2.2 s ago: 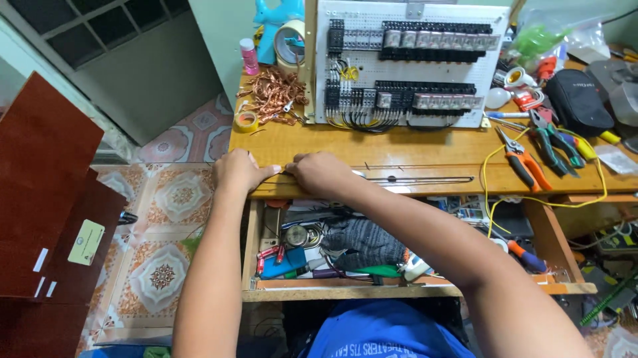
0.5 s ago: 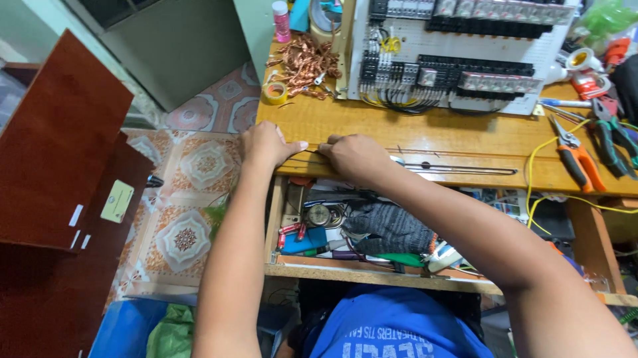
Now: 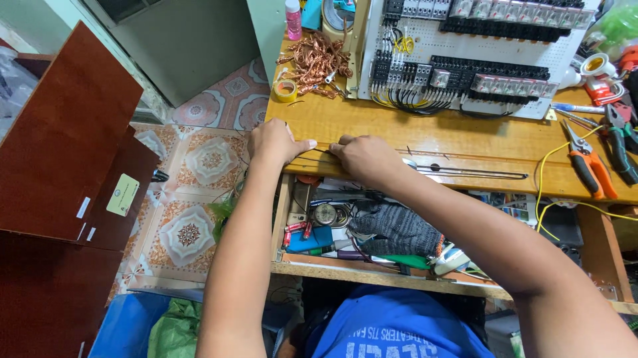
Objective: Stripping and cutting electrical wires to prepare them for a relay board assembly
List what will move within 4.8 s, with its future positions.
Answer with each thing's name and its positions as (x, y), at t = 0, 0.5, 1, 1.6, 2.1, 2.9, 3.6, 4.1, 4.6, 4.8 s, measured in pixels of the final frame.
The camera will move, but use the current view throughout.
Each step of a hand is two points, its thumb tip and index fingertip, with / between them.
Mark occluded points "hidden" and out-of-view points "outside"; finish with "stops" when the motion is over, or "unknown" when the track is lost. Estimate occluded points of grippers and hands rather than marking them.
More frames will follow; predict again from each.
left hand: (309, 145)/(289, 147) (311, 146)/(290, 146) (309, 147)/(290, 147) (309, 145)/(290, 146) (318, 146)/(292, 147) (320, 149)/(285, 136) (316, 148)/(286, 141) (319, 150)/(285, 134) stops

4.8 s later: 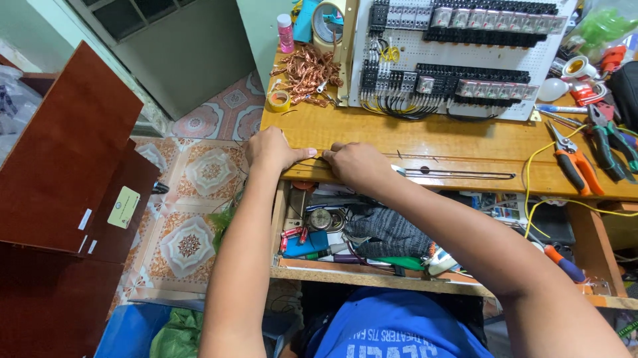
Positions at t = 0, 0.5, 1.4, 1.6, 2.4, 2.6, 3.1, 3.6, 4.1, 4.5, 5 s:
thin black wire: (411, 171) (411, 170) (413, 171) (412, 171) (411, 169) (411, 170) (414, 171) (417, 171) (417, 171) (421, 172) (430, 172)
white utility knife: (379, 165) (379, 164) (380, 165) (380, 163) (380, 165) (379, 165) (384, 166) (389, 166) (391, 168) (397, 169) (405, 166)
left hand: (314, 157)/(280, 144) (311, 157)/(282, 151) (313, 157)/(281, 147) (313, 157)/(283, 151) (311, 155)/(285, 156) stops
right hand: (333, 163)/(335, 162) (333, 163)/(336, 164) (333, 164)/(338, 164) (334, 165)/(339, 164) (334, 163)/(334, 164) (335, 163)/(333, 163) (339, 163)/(333, 162) (345, 167)/(340, 164) (348, 166)/(341, 163) (356, 170)/(347, 163) (356, 168)/(353, 162)

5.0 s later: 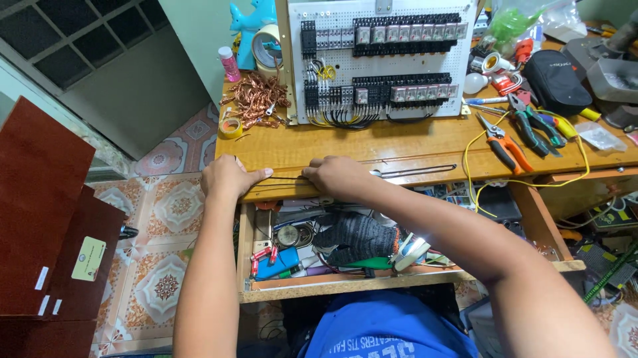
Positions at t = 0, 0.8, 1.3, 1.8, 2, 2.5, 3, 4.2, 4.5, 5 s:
thin black wire: (381, 174) (368, 170) (350, 173) (350, 173) (353, 174) (361, 176) (365, 175) (362, 174) (387, 171) (384, 174)
white utility knife: (357, 172) (352, 148) stops
left hand: (268, 172)/(243, 180) (256, 181)/(258, 173) (256, 179)/(256, 172) (256, 177)/(252, 178) (257, 179)/(253, 179) (252, 187)/(250, 183) (253, 182)/(254, 180) stops
right hand: (314, 181)/(310, 175) (287, 164)/(282, 154) (278, 172)/(280, 169) (269, 176)/(256, 164) (268, 180)/(248, 163) (263, 186)/(237, 164) (263, 179)/(242, 158) (271, 175)/(260, 157) (301, 155)/(304, 136) (317, 163)/(317, 153)

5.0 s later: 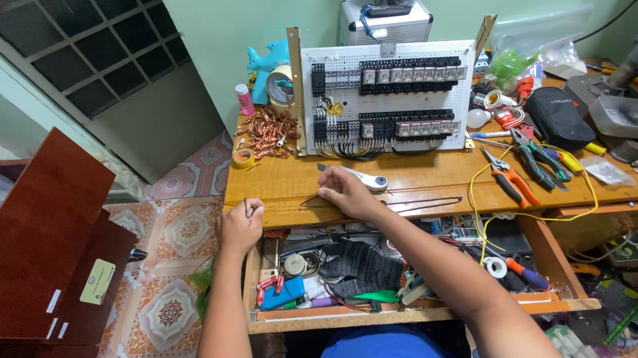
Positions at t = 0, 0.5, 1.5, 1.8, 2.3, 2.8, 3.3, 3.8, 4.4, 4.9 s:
thin black wire: (385, 204) (377, 200) (387, 198) (390, 198) (389, 198) (368, 200) (348, 200) stops
left hand: (259, 210)/(260, 208) (272, 222)/(261, 231) (273, 187)/(260, 210) (251, 192)/(241, 208) (275, 193)/(267, 204) (284, 205)/(280, 204) (275, 196)/(278, 198) (268, 193)/(277, 194) (268, 188)/(280, 198) (263, 188)/(272, 196)
right hand: (319, 192)/(319, 183) (338, 222)/(336, 217) (345, 207)/(347, 210) (345, 206)/(343, 208) (343, 208)/(346, 212) (297, 208)/(304, 198) (268, 201)/(269, 188) (268, 194)/(270, 183) stops

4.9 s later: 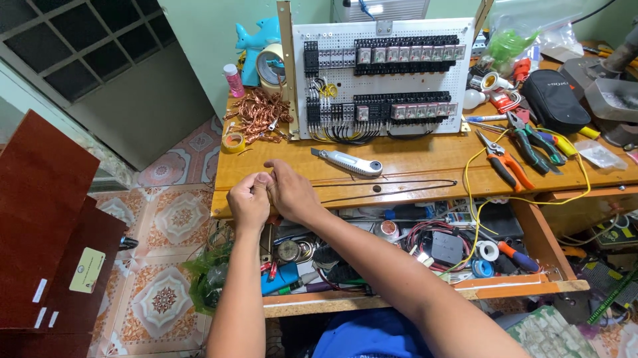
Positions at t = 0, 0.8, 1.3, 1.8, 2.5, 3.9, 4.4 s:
thin black wire: (347, 184) (348, 184) (350, 185) (346, 186) (349, 185) (329, 184) (324, 184)
white utility knife: (349, 162) (349, 162) (349, 162) (349, 162) (349, 162) (337, 157) (327, 161)
left hand: (261, 172)/(271, 181) (262, 172)/(271, 181) (256, 170)/(264, 178) (172, 188)/(180, 179) (284, 249)/(280, 253) (284, 185)/(270, 177) (287, 186)/(277, 163)
right hand: (265, 176)/(266, 163) (265, 177)/(265, 162) (271, 179)/(272, 172) (270, 212)/(274, 211) (272, 203)/(275, 205) (338, 170)/(339, 149) (328, 166)/(324, 151)

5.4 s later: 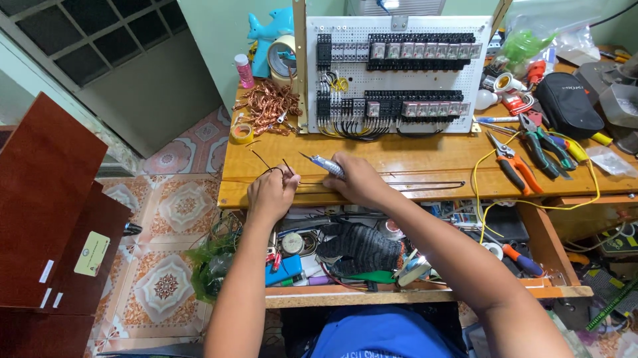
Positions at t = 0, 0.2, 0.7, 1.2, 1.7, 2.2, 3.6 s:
thin black wire: (387, 184) (325, 183) (316, 186) (385, 185) (390, 186) (393, 186) (388, 186)
white utility knife: (331, 167) (331, 165) (335, 182) (343, 182) stops
left hand: (296, 178)/(288, 181) (293, 176)/(286, 183) (290, 174)/(284, 182) (290, 174)/(285, 181) (297, 182)/(286, 163) (295, 184)/(294, 186) (296, 184)/(291, 186)
right hand: (328, 185)/(337, 171) (325, 176)/(327, 161) (324, 187)/(312, 178) (326, 186)/(310, 182) (327, 186)/(314, 180) (327, 182)/(315, 173) (312, 184)/(308, 180)

